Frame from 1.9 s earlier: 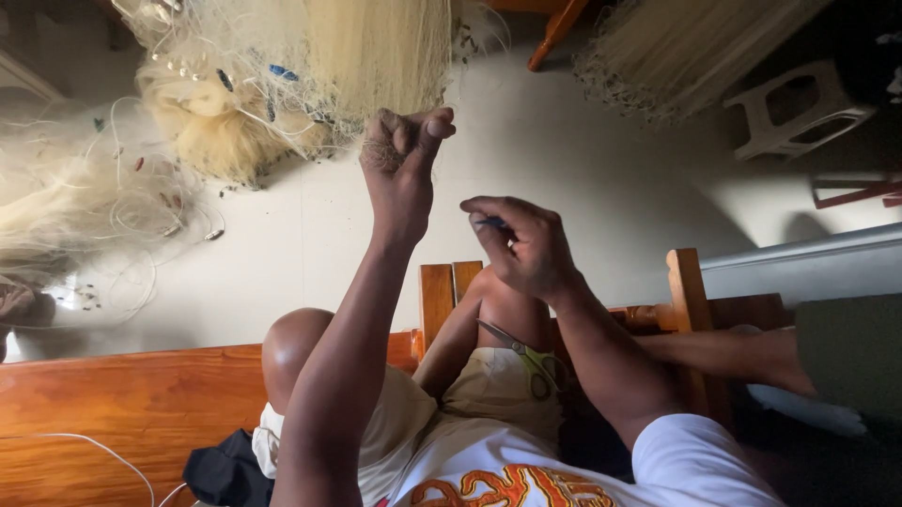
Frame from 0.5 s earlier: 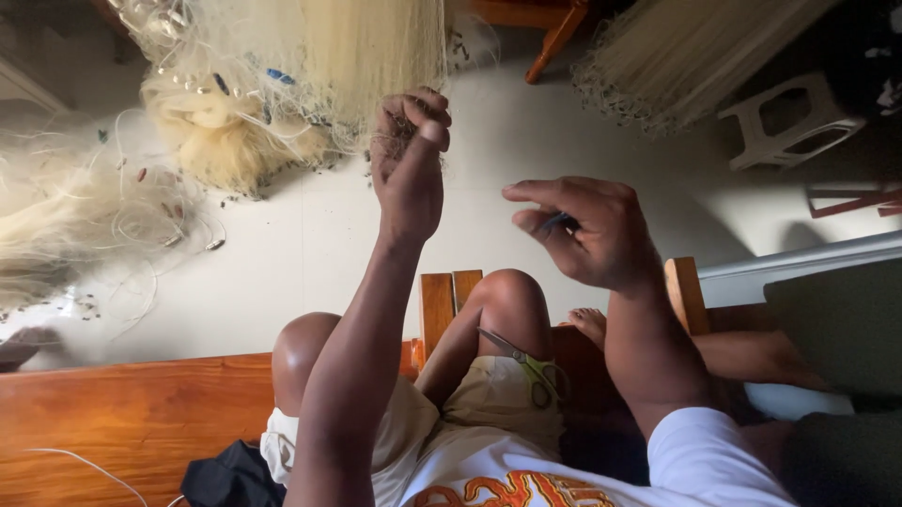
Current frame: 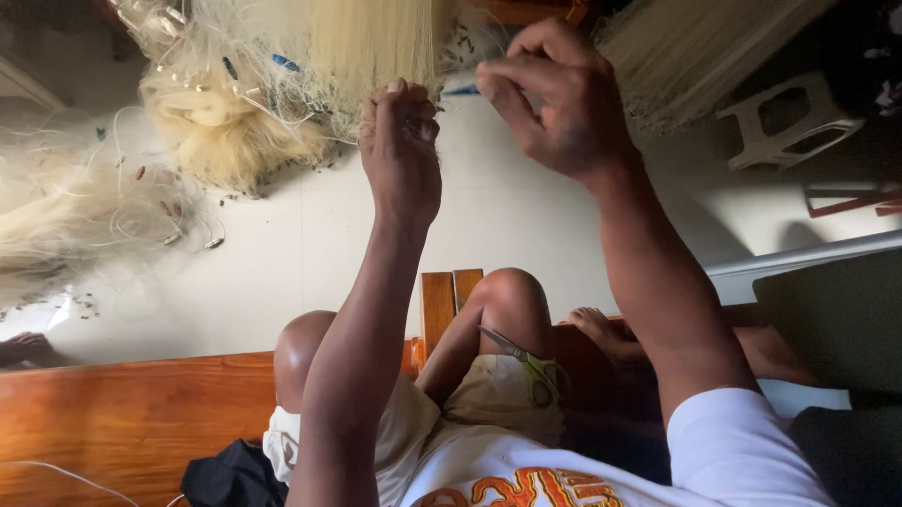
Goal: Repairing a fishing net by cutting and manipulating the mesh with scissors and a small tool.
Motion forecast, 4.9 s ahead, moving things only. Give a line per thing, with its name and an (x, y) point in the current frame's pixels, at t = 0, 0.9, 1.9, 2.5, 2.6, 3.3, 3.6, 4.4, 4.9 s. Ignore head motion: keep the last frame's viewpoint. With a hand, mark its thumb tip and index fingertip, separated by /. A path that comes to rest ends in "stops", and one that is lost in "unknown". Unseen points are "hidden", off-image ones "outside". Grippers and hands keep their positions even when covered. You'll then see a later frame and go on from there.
blue netting needle: (465, 89) hidden (517, 223) (461, 105) (456, 88) (427, 98) (418, 119) (497, 223) (554, 138)
left hand: (396, 85)/(410, 98) (421, 112)/(423, 128) (441, 112)/(408, 141) (399, 96)/(405, 125) (400, 96)/(402, 121) (404, 98)/(414, 112) (404, 97)/(420, 94) (430, 106)/(397, 142) (435, 144)/(422, 127)
right hand: (486, 79)/(482, 71) (447, 113)/(432, 102) (487, 216)/(479, 210) (468, 88)/(482, 85) (460, 69)/(482, 60) (428, 107)/(411, 63) (415, 124)/(401, 115) (470, 229)/(456, 223) (514, 151)/(499, 150)

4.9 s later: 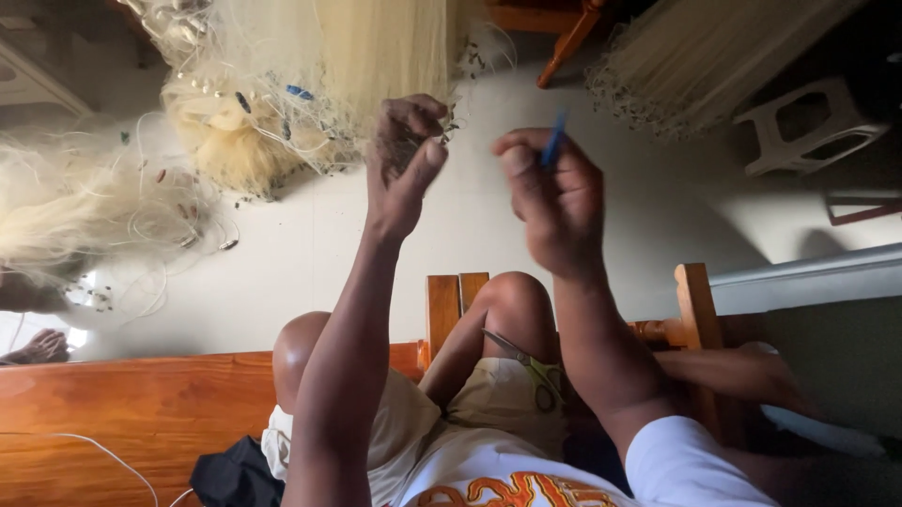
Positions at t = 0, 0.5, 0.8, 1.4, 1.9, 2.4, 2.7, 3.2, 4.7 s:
blue netting needle: (554, 142) (457, 175) (432, 145) (424, 141) (425, 143) (431, 150) (434, 152) (433, 152) (503, 248)
green-handled scissors: (530, 362) (530, 362) (530, 362) (533, 363) (546, 343) (522, 144) (513, 137) (539, 150) hidden
cream fishing net with small weights: (383, 63) (391, 63) (380, 56) (374, 50) (375, 49) (381, 51) (386, 53) (386, 52) (425, 91)
left hand: (437, 148)/(425, 132) (442, 143)/(450, 116) (383, 109)/(412, 124) (369, 95)/(399, 119) (367, 93)/(398, 118) (380, 105)/(413, 122) (389, 105)/(420, 127) (381, 105)/(417, 124) (473, 226)/(491, 217)
right hand: (513, 155)/(500, 154) (448, 188)/(445, 196) (469, 173)/(464, 132) (550, 409)/(545, 385) (554, 354)/(554, 326) (520, 176)/(537, 127) (517, 166)/(525, 121) (543, 184)/(542, 140) (493, 264)/(497, 245)

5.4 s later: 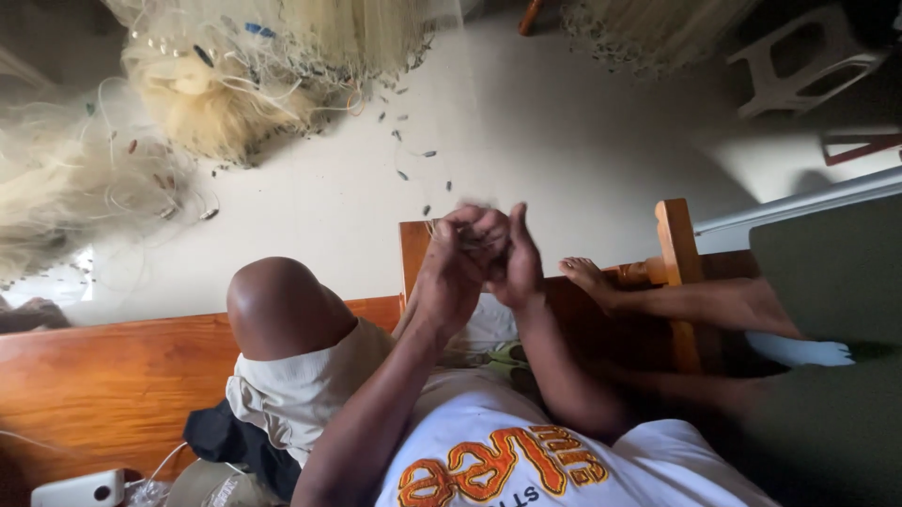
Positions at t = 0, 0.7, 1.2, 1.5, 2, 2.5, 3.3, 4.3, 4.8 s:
blue netting needle: (523, 199) (598, 231) (607, 242) (617, 235) (577, 188) (557, 182) (515, 169) (488, 121) (479, 114)
green-handled scissors: (510, 359) (510, 359) (510, 359) (510, 359) (510, 359) (510, 359) (471, 140) (431, 90) (422, 79)
cream fishing net with small weights: (359, 39) (368, 39) (373, 37) (381, 15) outside outside (293, 19) (288, 31) (291, 24)
left hand: (435, 221)/(465, 204) (386, 207)/(395, 194) (392, 106)/(431, 54) (322, 50)/(363, 42) (406, 51)/(419, 59) (313, 59)/(335, 72) (365, 84)/(332, 106) (369, 101)/(333, 118) (338, 79)/(331, 109)
right hand: (524, 208)/(477, 231) (598, 198)/(583, 189) (600, 212)/(583, 210) (617, 204)/(597, 202) (548, 189)/(542, 191) (534, 373)/(515, 352) (493, 181)/(492, 127) (513, 124)/(463, 70) (490, 113)/(455, 60)

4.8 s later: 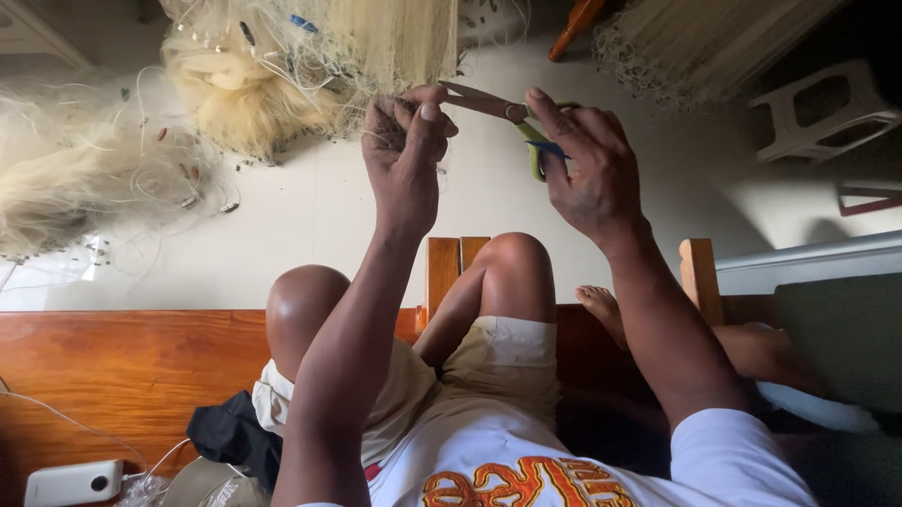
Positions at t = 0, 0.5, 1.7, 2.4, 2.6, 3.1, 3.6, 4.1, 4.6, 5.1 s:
blue netting needle: (550, 148) (568, 154) hidden (495, 21) (496, 35) (514, 49) outside hidden hidden hidden
green-handled scissors: (519, 115) (539, 120) (537, 287) stops
cream fishing net with small weights: (392, 49) (397, 51) (403, 40) (383, 34) (385, 31) (382, 29) (379, 22) (376, 29) (381, 32) (387, 33)
left hand: (428, 105)/(414, 133) (431, 109)/(419, 135) (447, 104)/(415, 117) (454, 112)/(406, 113) (458, 108)/(404, 109) (417, 82)/(389, 120) (386, 90)/(389, 94) (421, 89)/(384, 118) (402, 90)/(371, 117) (404, 91)/(373, 119)
right hand: (557, 148)/(536, 95) (561, 154)/(550, 101) (612, 183)/(577, 189) outside/(472, 31) outside/(425, 7) outside/(454, 11) (490, 4)/(449, 48) outside/(465, 1) outside/(633, 10) outside/(722, 4)

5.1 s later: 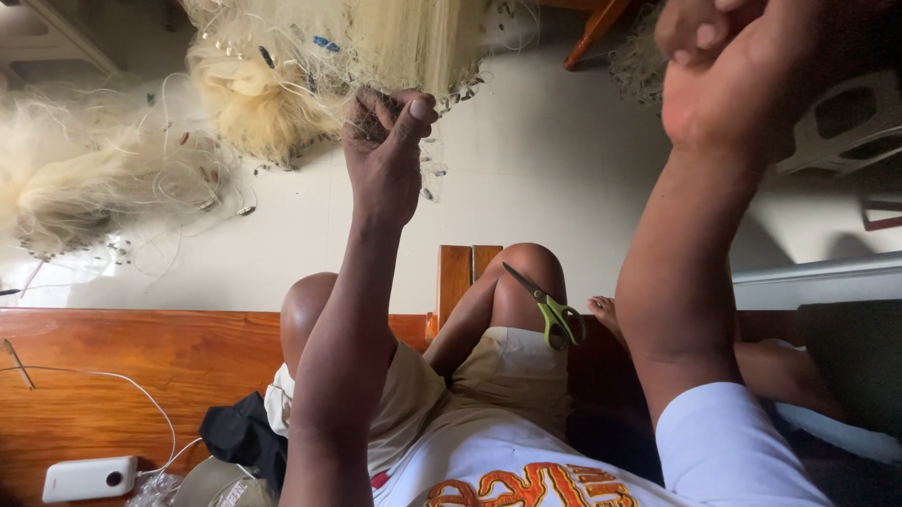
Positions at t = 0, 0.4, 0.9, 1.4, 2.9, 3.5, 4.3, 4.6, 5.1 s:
blue netting needle: hidden hidden (478, 87) (492, 71) (503, 90) (479, 110) (478, 88) (489, 69) (472, 45)
cream fishing net with small weights: (406, 51) (407, 52) (394, 52) (389, 57) (410, 53) (416, 44) (408, 36) (414, 25) (414, 6)
left hand: (421, 107)/(390, 134) (419, 107)/(385, 133) (429, 112)/(401, 137) (432, 114)/(416, 139) (448, 108)/(412, 134) (456, 105)/(420, 126) (462, 84)/(425, 107) (475, 76)/(442, 100) (466, 48)/(431, 73)
right hand: outside/(744, 25) outside/(779, 17) (446, 107)/(449, 93) (456, 86)/(463, 102) (469, 117)/(467, 109) (494, 117)/(486, 128) (497, 100)/(486, 118) (521, 75)/(514, 54) (490, 44)/(501, 3)

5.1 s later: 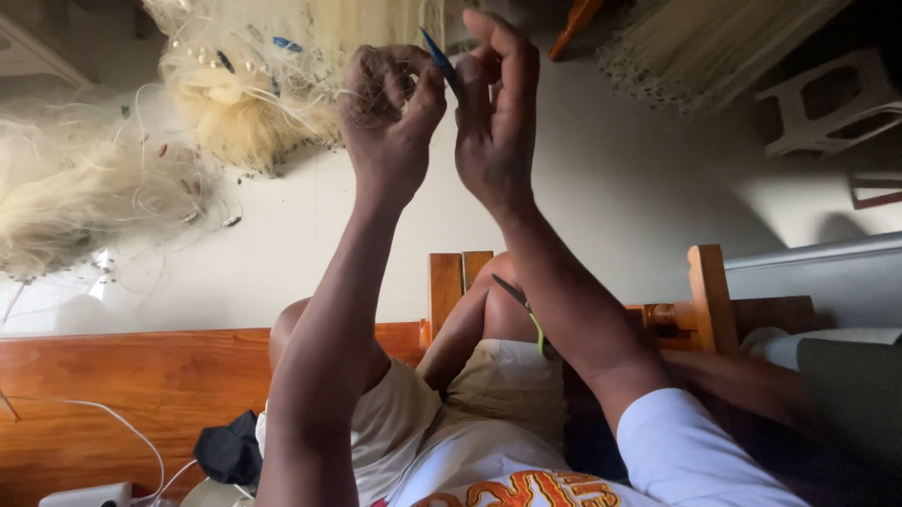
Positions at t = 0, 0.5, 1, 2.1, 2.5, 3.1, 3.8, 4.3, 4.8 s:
blue netting needle: (444, 66) (437, 64) (421, 29) (430, 185) (451, 116) (614, 182) (473, 175) (536, 192) (469, 262)
cream fishing net with small weights: (378, 31) (379, 27) (373, 26) (369, 41) (370, 39) (376, 46) (395, 48) (398, 40) (382, 43)
left hand: (437, 71)/(400, 101) (430, 75)/(391, 104) (432, 78)/(394, 103) (418, 98)/(382, 120) (434, 103)/(410, 116) (431, 111)/(389, 128) (441, 127)/(404, 134) (411, 121)/(402, 109) (432, 143)/(395, 126)
right hand: (462, 65)/(472, 21) (468, 66)/(469, 29) (421, 47)/(425, 29) (448, 191)/(426, 172) (463, 119)/(478, 107) (610, 192)/(591, 174) (455, 174)/(467, 206) (512, 191)/(501, 215) (444, 276)/(436, 251)

